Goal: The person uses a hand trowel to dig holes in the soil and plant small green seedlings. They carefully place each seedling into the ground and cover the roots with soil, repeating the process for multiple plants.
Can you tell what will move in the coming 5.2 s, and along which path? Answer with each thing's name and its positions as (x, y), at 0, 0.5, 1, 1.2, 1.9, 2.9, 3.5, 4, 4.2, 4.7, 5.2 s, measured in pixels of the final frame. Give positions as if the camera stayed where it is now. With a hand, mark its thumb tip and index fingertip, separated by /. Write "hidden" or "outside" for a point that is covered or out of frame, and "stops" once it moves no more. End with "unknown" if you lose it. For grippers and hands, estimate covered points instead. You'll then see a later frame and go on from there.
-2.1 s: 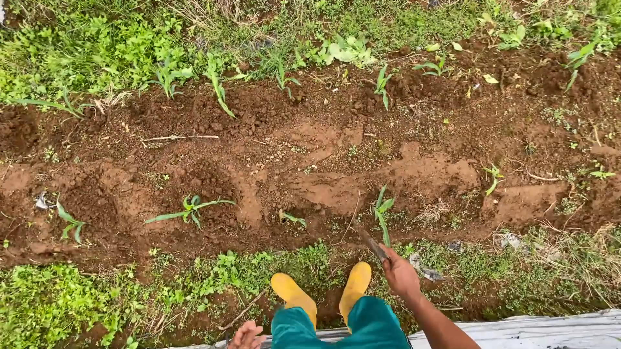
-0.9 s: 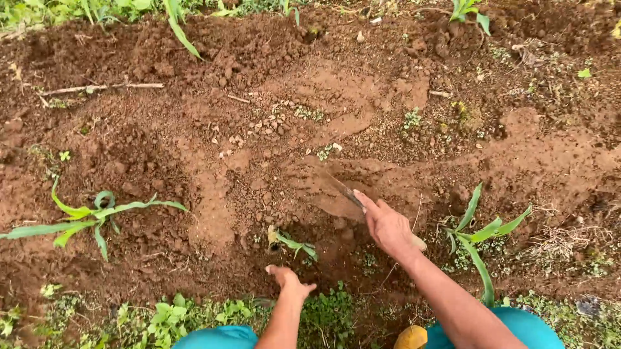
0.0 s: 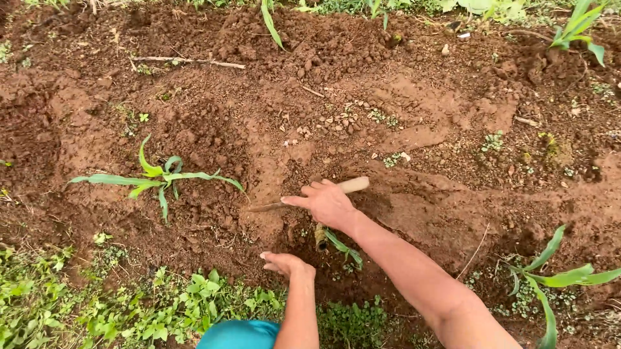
knife-like trowel with wooden handle: (309, 196) (322, 195) (370, 188) (385, 208) (418, 228) (417, 198) (417, 161) (368, 175) (384, 141) (397, 194) (411, 222)
left hand: (255, 265)/(267, 269) (260, 248)/(266, 258) (289, 240)/(277, 247) (298, 247)/(283, 249) (311, 246)/(312, 235) (302, 262)/(299, 275) (301, 258)/(305, 271) (298, 257)/(298, 275) (301, 254)/(301, 269) (300, 256)/(306, 269) (300, 258)/(299, 272)
right hand: (310, 207)/(287, 202) (316, 200)/(301, 210) (362, 199)/(342, 197) (382, 217)/(358, 209) (430, 241)/(399, 212) (426, 203)/(414, 176) (420, 164)/(422, 142) (369, 177)/(349, 155) (385, 147)/(388, 123) (395, 198)/(363, 186) (411, 227)/(379, 203)

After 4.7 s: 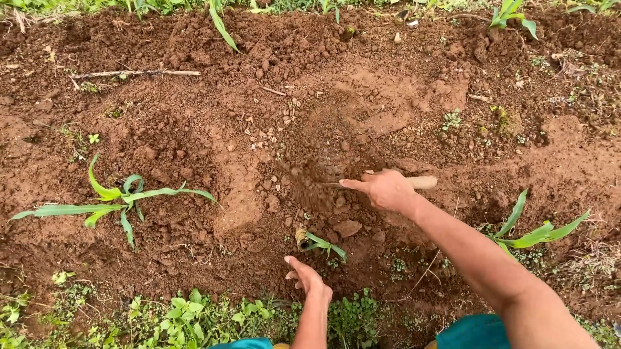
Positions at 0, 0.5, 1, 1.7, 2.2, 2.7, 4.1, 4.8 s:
knife-like trowel with wooden handle: (374, 183) (390, 209) (388, 228) (403, 238) (393, 264) (386, 281) (378, 218) (395, 223)
left hand: (285, 259)/(294, 272) (286, 261)/(287, 275) (290, 261)/(289, 276) (306, 262)/(303, 282) (307, 273)/(306, 285) (312, 284)/(305, 280) (302, 262)/(304, 279) (311, 252)/(305, 279)
right hand: (373, 187)/(340, 180) (391, 213)/(358, 195) (387, 234)/(365, 215) (408, 259)/(402, 228) (396, 269)/(376, 244) (400, 291)/(383, 262) (368, 222)/(343, 210) (369, 220)/(384, 229)

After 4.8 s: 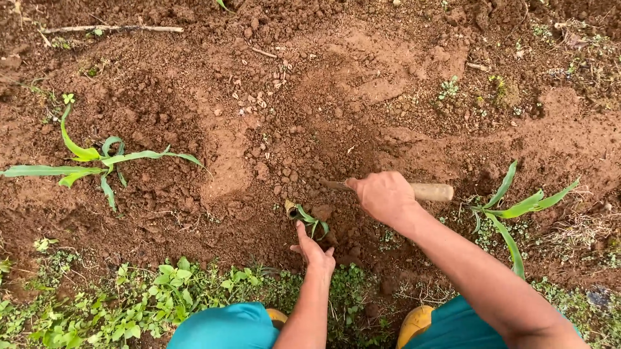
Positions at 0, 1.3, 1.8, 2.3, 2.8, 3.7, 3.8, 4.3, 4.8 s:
knife-like trowel with wooden handle: (383, 189) (385, 225) (386, 221) (393, 194) (381, 192) (396, 193) (401, 195) (406, 197) (424, 190)
left hand: (298, 220)/(293, 247) (292, 236)/(298, 249) (304, 230)/(294, 250) (307, 222)/(297, 245) (326, 217)/(293, 247) (297, 224)/(292, 249) (296, 225)/(291, 248) (323, 214)/(294, 243) (296, 227)/(290, 245)
right hand: (357, 186)/(371, 196) (370, 225)/(378, 234) (378, 222)/(378, 228) (390, 196)/(368, 183) (376, 199)/(350, 182) (392, 194)/(368, 187) (393, 195)/(373, 189) (395, 198)/(382, 194) (415, 193)/(393, 171)

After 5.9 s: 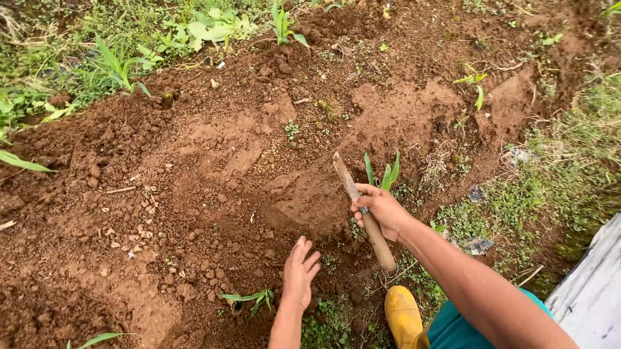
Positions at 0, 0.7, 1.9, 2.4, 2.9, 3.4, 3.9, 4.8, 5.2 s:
knife-like trowel with wooden handle: (362, 208) (342, 204) (408, 126) (402, 128) (405, 125) stops
left hand: (300, 243)/(302, 237) (301, 267)/(291, 246) (339, 165)/(323, 167) (281, 137)/(279, 135) (338, 183)/(323, 170) (394, 202)/(374, 174) (392, 207)/(371, 176) (397, 176)/(368, 159) (391, 180)/(364, 160)
right hand: (357, 205)/(348, 187) (338, 211)/(340, 172) (406, 129)/(404, 139) (399, 132)/(401, 144) (402, 131)/(403, 140) (385, 189)/(378, 180) (367, 196)/(368, 190) (395, 174)/(395, 175) (380, 199)/(367, 191)

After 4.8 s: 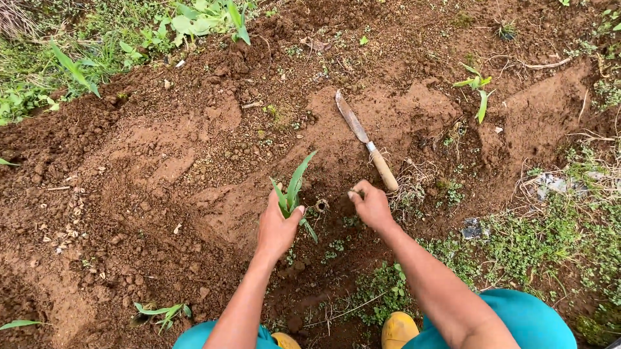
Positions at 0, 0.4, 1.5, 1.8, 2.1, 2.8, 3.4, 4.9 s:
left hand: (304, 213)/(281, 187) (297, 217)/(276, 188) (292, 221)/(275, 191) (296, 216)/(281, 191) (295, 215)/(275, 184) (291, 213)/(273, 187) (292, 212)/(273, 185) (297, 210)/(278, 182)
right hand: (350, 199)/(351, 200) (326, 226)/(315, 215) (299, 255)/(302, 255) (306, 254)/(295, 249) (318, 305)/(321, 303) (338, 258)/(340, 244) (332, 262)/(335, 257) (364, 233)/(374, 237)

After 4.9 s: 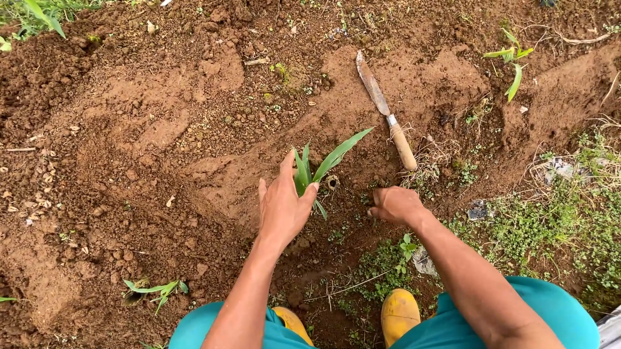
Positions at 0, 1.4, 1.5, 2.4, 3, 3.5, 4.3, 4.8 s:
knife-like trowel with wooden handle: (386, 112) (386, 112) (386, 112) (386, 112) (395, 131) (394, 150) (394, 185) (377, 166)
left hand: (314, 190)/(291, 155) (322, 225)/(299, 171) (323, 218)/(296, 169) (338, 229)/(333, 190) (328, 218)/(328, 188) (310, 233)/(325, 181) (334, 219)/(334, 204) (319, 198)/(318, 196)
right hand: (372, 211)/(382, 216) (355, 241)/(351, 236) (361, 237)/(356, 233) (365, 181)/(368, 185) (398, 159)/(405, 146) (387, 161)/(391, 143) (378, 181)/(382, 187) (361, 166)/(371, 171)

